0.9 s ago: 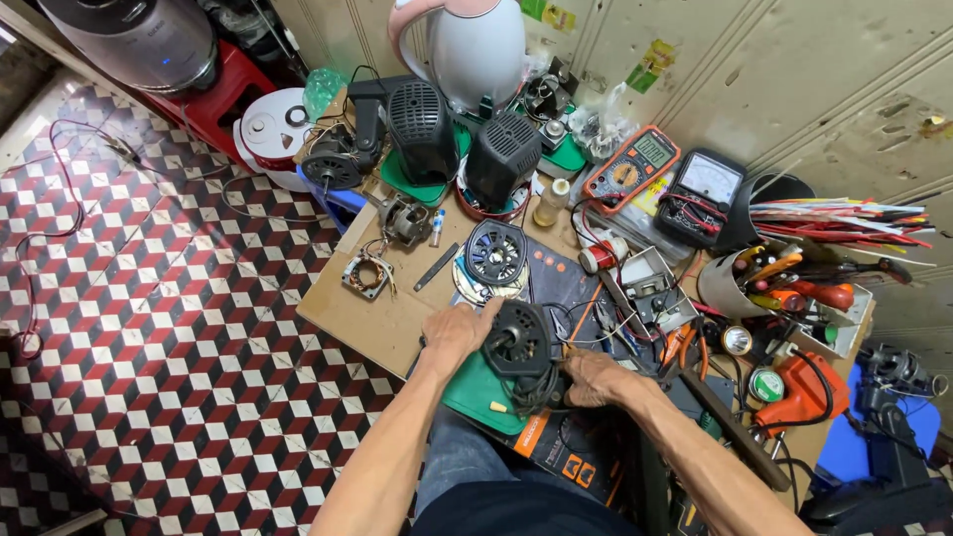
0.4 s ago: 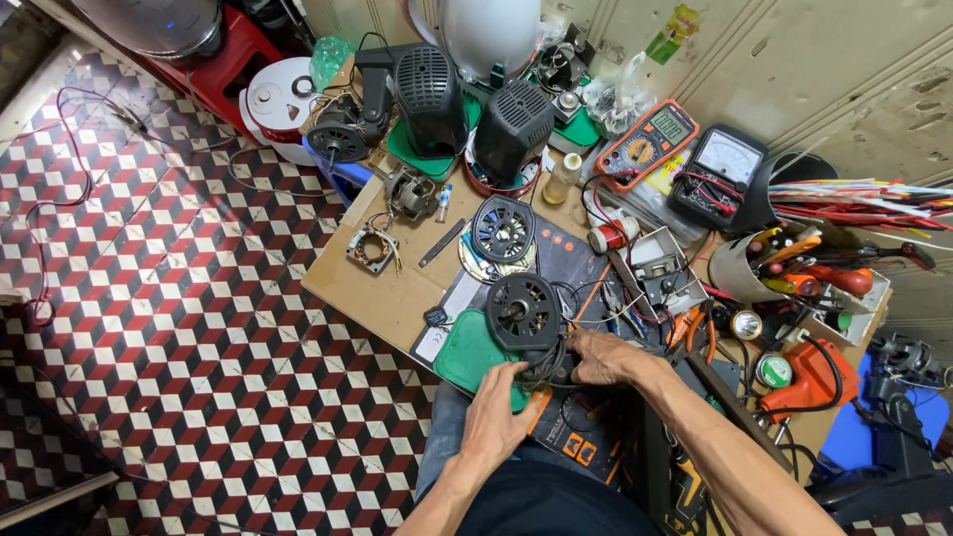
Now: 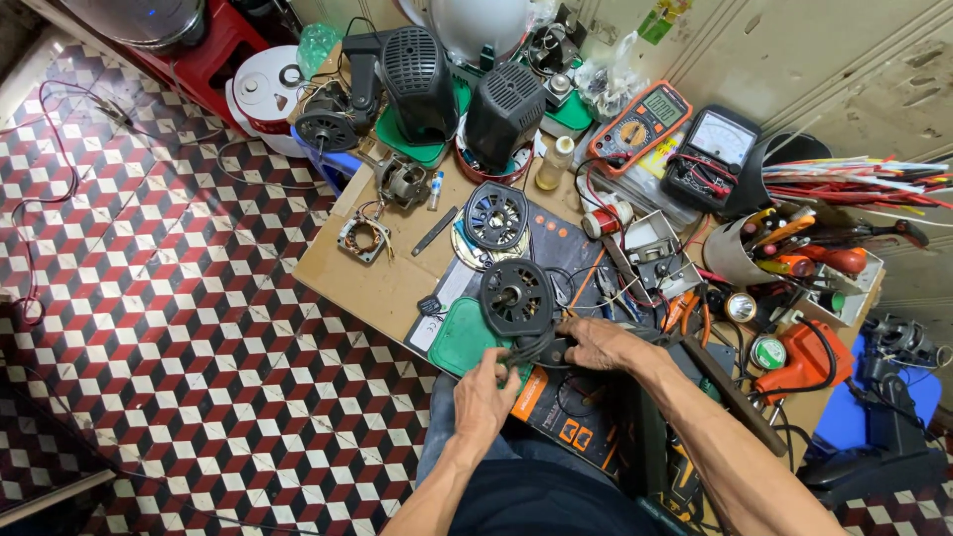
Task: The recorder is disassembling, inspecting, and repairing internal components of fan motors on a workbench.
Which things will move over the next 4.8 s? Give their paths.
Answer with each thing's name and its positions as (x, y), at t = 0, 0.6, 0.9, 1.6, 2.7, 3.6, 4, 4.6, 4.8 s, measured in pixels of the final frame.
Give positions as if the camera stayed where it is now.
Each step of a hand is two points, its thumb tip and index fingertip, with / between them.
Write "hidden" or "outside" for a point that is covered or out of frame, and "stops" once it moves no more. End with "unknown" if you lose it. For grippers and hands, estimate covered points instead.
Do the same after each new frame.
black fan motor with attached stand and cord: (532, 322) (537, 315) (538, 315) (550, 315) (548, 309) (521, 329) (513, 322) (504, 325) (508, 330)
left hand: (515, 372)/(506, 355) (493, 355)/(496, 354) (496, 357)/(504, 355) (525, 371)/(523, 338) (571, 287)/(515, 273) (499, 309)/(488, 276) (497, 311)/(478, 276) (464, 317)/(474, 299) (471, 319)/(468, 291)
right hand: (570, 356)/(559, 333) (577, 349)/(567, 324) (583, 346)/(573, 325) (565, 380)/(567, 371) (550, 355)/(566, 326) (532, 342)/(530, 337) (528, 347)/(524, 339) (519, 347)/(517, 332) (533, 369)/(537, 388)

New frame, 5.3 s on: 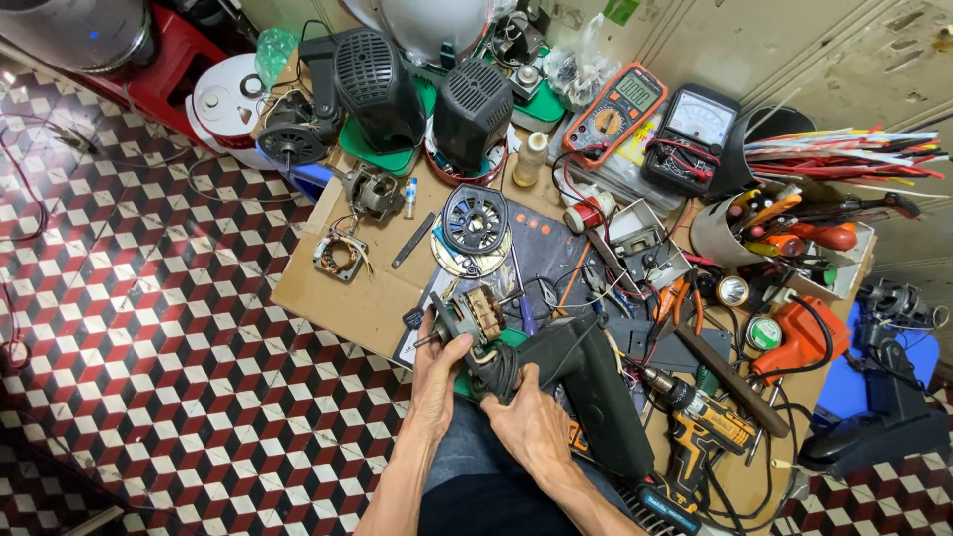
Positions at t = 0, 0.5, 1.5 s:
black fan motor with attached stand and cord: (503, 348) (535, 340) (542, 343)
left hand: (466, 339)/(435, 303) (496, 316)/(487, 278) (501, 296)/(510, 282)
right hand: (488, 397)/(525, 383) (546, 393)/(570, 386) (541, 399)/(534, 414)

